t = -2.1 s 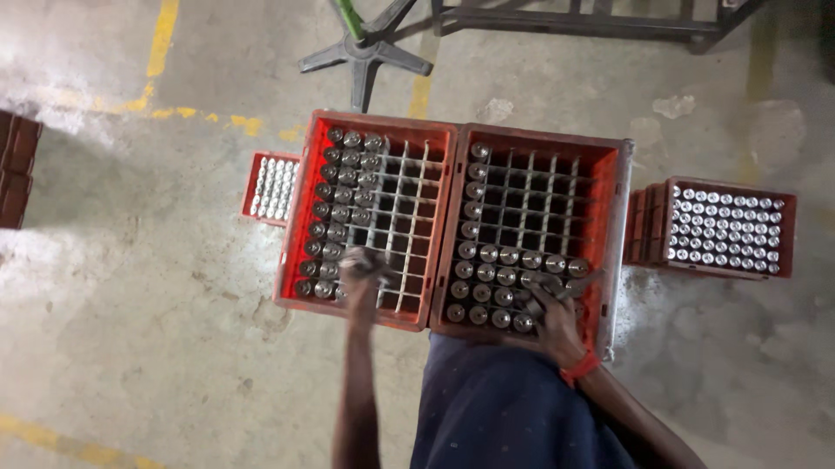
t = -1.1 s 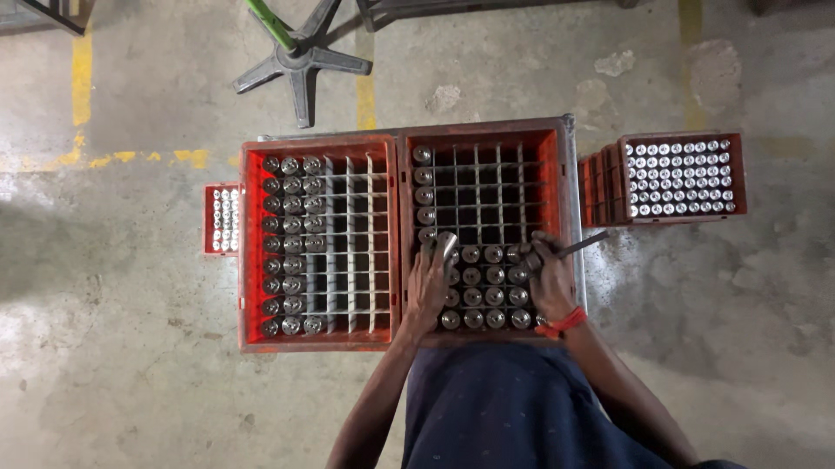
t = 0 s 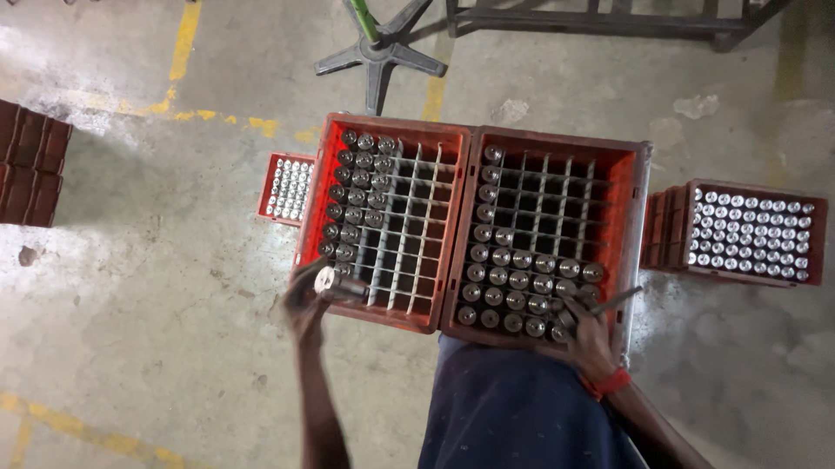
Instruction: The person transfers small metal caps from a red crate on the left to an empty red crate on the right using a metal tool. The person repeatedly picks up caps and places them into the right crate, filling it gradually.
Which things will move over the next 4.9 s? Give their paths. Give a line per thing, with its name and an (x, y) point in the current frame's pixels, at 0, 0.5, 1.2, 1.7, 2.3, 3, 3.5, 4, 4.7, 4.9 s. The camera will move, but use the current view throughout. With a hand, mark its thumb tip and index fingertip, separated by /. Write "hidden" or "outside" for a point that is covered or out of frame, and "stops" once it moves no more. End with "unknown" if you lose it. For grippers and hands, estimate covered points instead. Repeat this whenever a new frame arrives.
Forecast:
metal rod tool with round head: (600, 309) (583, 283) (628, 284) (619, 299) (593, 302) (576, 287) (633, 284) (621, 291) (576, 278) (571, 285)
cylindrical metal cap: (338, 283) (526, 311) (524, 246) stops
cylindrical metal cap: (350, 233) (350, 233) (350, 233) (350, 235) (372, 253) (535, 317) (547, 249) stops
cylindrical metal cap: (344, 253) (344, 253) (344, 253) (344, 253) (344, 253) (344, 253) (344, 253) (343, 255) (490, 292) (523, 313)
left hand: (335, 282)/(329, 272) (530, 322)/(529, 301) (509, 269)/(524, 244) (365, 253)/(344, 232) (384, 246)/(374, 240) (542, 340)/(537, 324) (527, 261)/(553, 239) (351, 253)/(332, 241) (499, 302)/(499, 287) (527, 333)/(527, 316)
right hand: (565, 308)/(571, 291) (544, 274)/(540, 268) (585, 277)/(590, 262) (581, 316)/(581, 285) (561, 294)/(560, 287) (543, 284)/(539, 275) (587, 275)/(595, 257) (580, 299)/(578, 276) (542, 270)/(540, 265) (534, 279)/(535, 269)

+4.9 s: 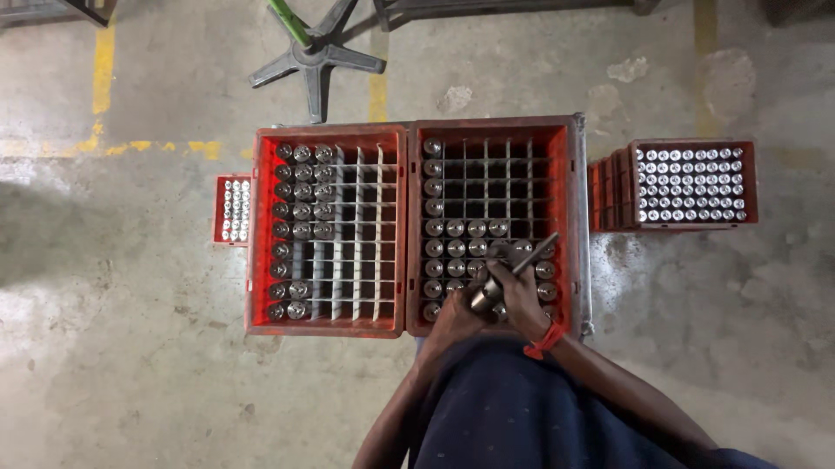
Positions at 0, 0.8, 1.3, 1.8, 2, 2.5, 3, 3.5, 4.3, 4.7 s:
metal rod tool with round head: (524, 263) (587, 256) (578, 260) (544, 271) (533, 258) (544, 263) (611, 264) (587, 281) (532, 282) (551, 302)
cylindrical metal cap: (484, 298) (520, 231) stops
cylindrical metal cap: (298, 290) (298, 290) (297, 291) (338, 283) (456, 288) (503, 298) (541, 233) stops
cylindrical metal cap: (296, 310) (296, 310) (296, 310) (296, 310) (296, 310) (296, 310) (296, 310) (296, 310) (461, 302) (515, 329)
left hand: (493, 316)/(491, 300) (500, 255)/(522, 226) (307, 290)/(290, 276) (355, 277)/(346, 266) (467, 293)/(453, 273) (512, 322)/(506, 306) (521, 252)/(541, 226) (308, 298)/(278, 288) (476, 311)/(461, 293) (525, 349)/(517, 328)
right hand: (489, 263)/(489, 253) (559, 241)/(559, 233) (549, 258)/(547, 248) (516, 290)/(509, 270) (500, 268)/(490, 255) (515, 260)/(510, 253) (578, 245)/(577, 233) (556, 266)/(555, 259) (497, 280)/(495, 273) (515, 298)/(510, 290)

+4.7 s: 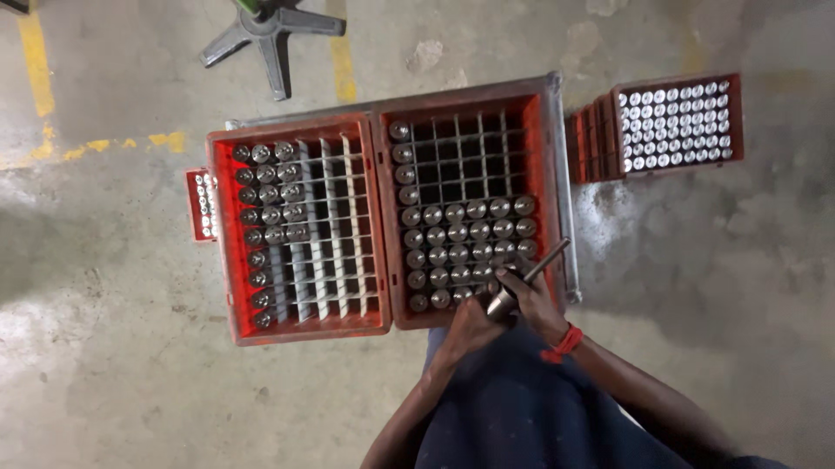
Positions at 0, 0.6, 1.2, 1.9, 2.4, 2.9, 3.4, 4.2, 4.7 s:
metal rod tool with round head: (535, 272) (617, 238) (573, 237) (494, 241) (513, 241) (538, 231) (573, 227) (531, 247) (490, 243)
cylindrical metal cap: (501, 304) (423, 188) stops
cylindrical metal cap: (262, 298) (262, 298) (254, 290) (382, 252) (481, 277) (499, 267) (446, 189) stops
cylindrical metal cap: (264, 319) (264, 319) (264, 319) (264, 319) (264, 319) (264, 319) (264, 319) (245, 320) (406, 271)
left hand: (513, 320)/(505, 299) (412, 198)/(419, 173) (266, 285)/(233, 271) (405, 252)/(397, 259) (491, 294)/(484, 272) (511, 286)/(500, 266) (444, 192)/(445, 172) (268, 307)/(243, 303) (414, 270)/(404, 257)
right hand: (499, 272)/(494, 264) (586, 231)/(584, 222) (547, 223)/(534, 231) (474, 233)/(468, 229) (481, 241)/(477, 236) (511, 227)/(506, 219) (543, 222)/(542, 206) (504, 237)/(497, 238) (461, 239)/(458, 228)

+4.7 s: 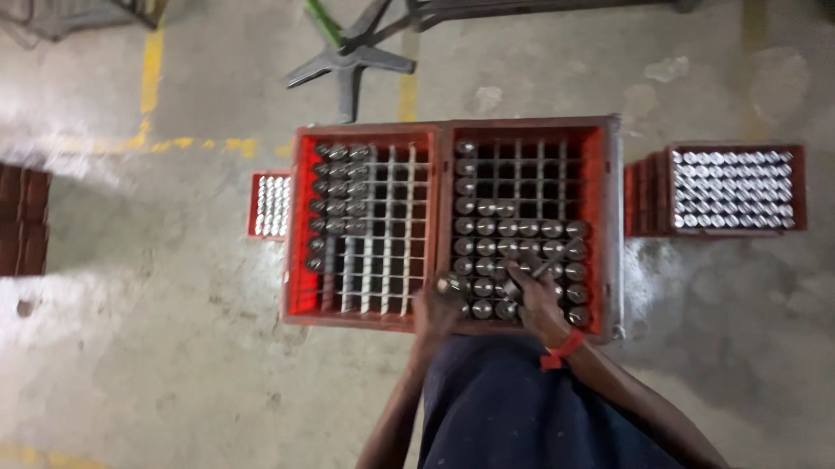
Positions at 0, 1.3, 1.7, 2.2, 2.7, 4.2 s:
metal rod tool with round head: (539, 271) (639, 277) (619, 288) (559, 291) (556, 277) (585, 286)
cylindrical metal cap: (453, 285) (526, 211) stops
cylindrical metal cap: (314, 263) (314, 263) (312, 264) (315, 281) (515, 308) (552, 209)
cylindrical metal cap: (316, 245) (316, 245) (316, 245) (316, 245) (316, 245) (297, 248)
left hand: (458, 289)/(449, 275) (497, 242)/(515, 212) (330, 271)/(305, 246) (327, 280)/(311, 264) (523, 322)/(518, 307) (316, 251)/(297, 242)
right hand: (511, 262)/(508, 252) (611, 257)/(610, 247) (596, 263)/(580, 267) (533, 278)/(524, 276) (522, 273)/(519, 268) (557, 278)/(555, 269)

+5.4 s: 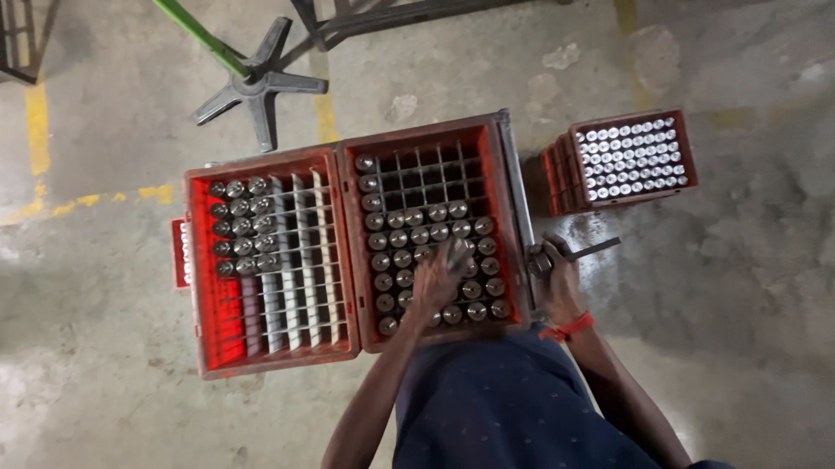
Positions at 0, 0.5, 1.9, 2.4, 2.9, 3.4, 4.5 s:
metal rod tool with round head: (574, 255) (570, 275) (482, 270) (517, 263) (538, 267) (520, 276) (485, 267)
cylindrical metal cap: (458, 255) (478, 204) stops
cylindrical metal cap: (267, 262) (267, 262) (447, 311) (463, 301) (388, 198) stops
cylindrical metal cap: (245, 266) (245, 266) (245, 266) (245, 266) (245, 266) (249, 263) (454, 304)
left hand: (476, 260)/(457, 234) (439, 242)/(441, 224) (458, 324)/(452, 306) (475, 313)/(462, 286) (387, 201)/(392, 175) (257, 258)/(239, 247) (466, 321)/(457, 303)
right hand: (544, 237)/(542, 228) (545, 252)/(544, 241) (445, 273)/(443, 266) (488, 257)/(481, 248) (507, 255)/(505, 245) (488, 293)/(489, 260) (460, 265)/(457, 256)

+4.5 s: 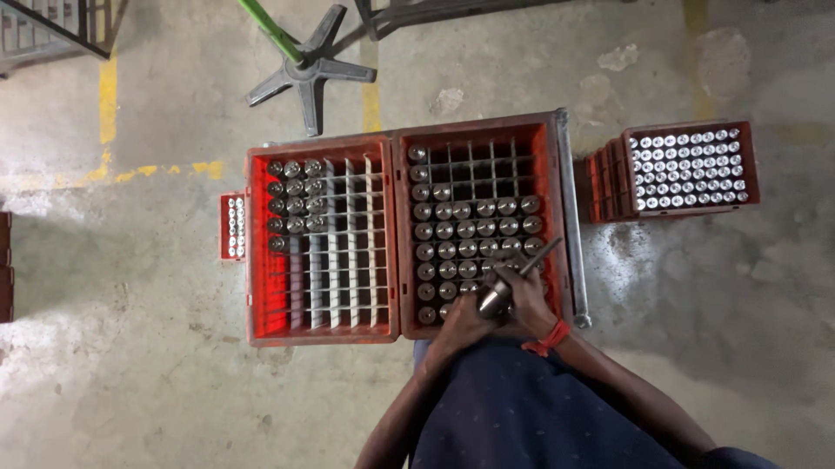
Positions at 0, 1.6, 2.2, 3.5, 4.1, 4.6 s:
metal rod tool with round head: (528, 267) (512, 278) (539, 270) (561, 293) (517, 268) (608, 250)
cylindrical metal cap: (493, 301) (463, 189) stops
cylindrical metal cap: (278, 245) (389, 276) (499, 304) (487, 186) stops
cylindrical metal cap: (316, 223) (316, 223) (316, 223) (306, 229) (477, 304) (495, 256)
left hand: (504, 318)/(496, 300) (382, 273)/(392, 267) (509, 322)/(502, 301) (329, 231)/(305, 222) (484, 312)/(477, 298) (511, 261)/(492, 234)
right hand: (503, 263)/(500, 254) (497, 302)/(489, 270) (511, 268)/(507, 263) (525, 295)/(527, 276) (484, 269)/(484, 260) (576, 234)/(571, 223)

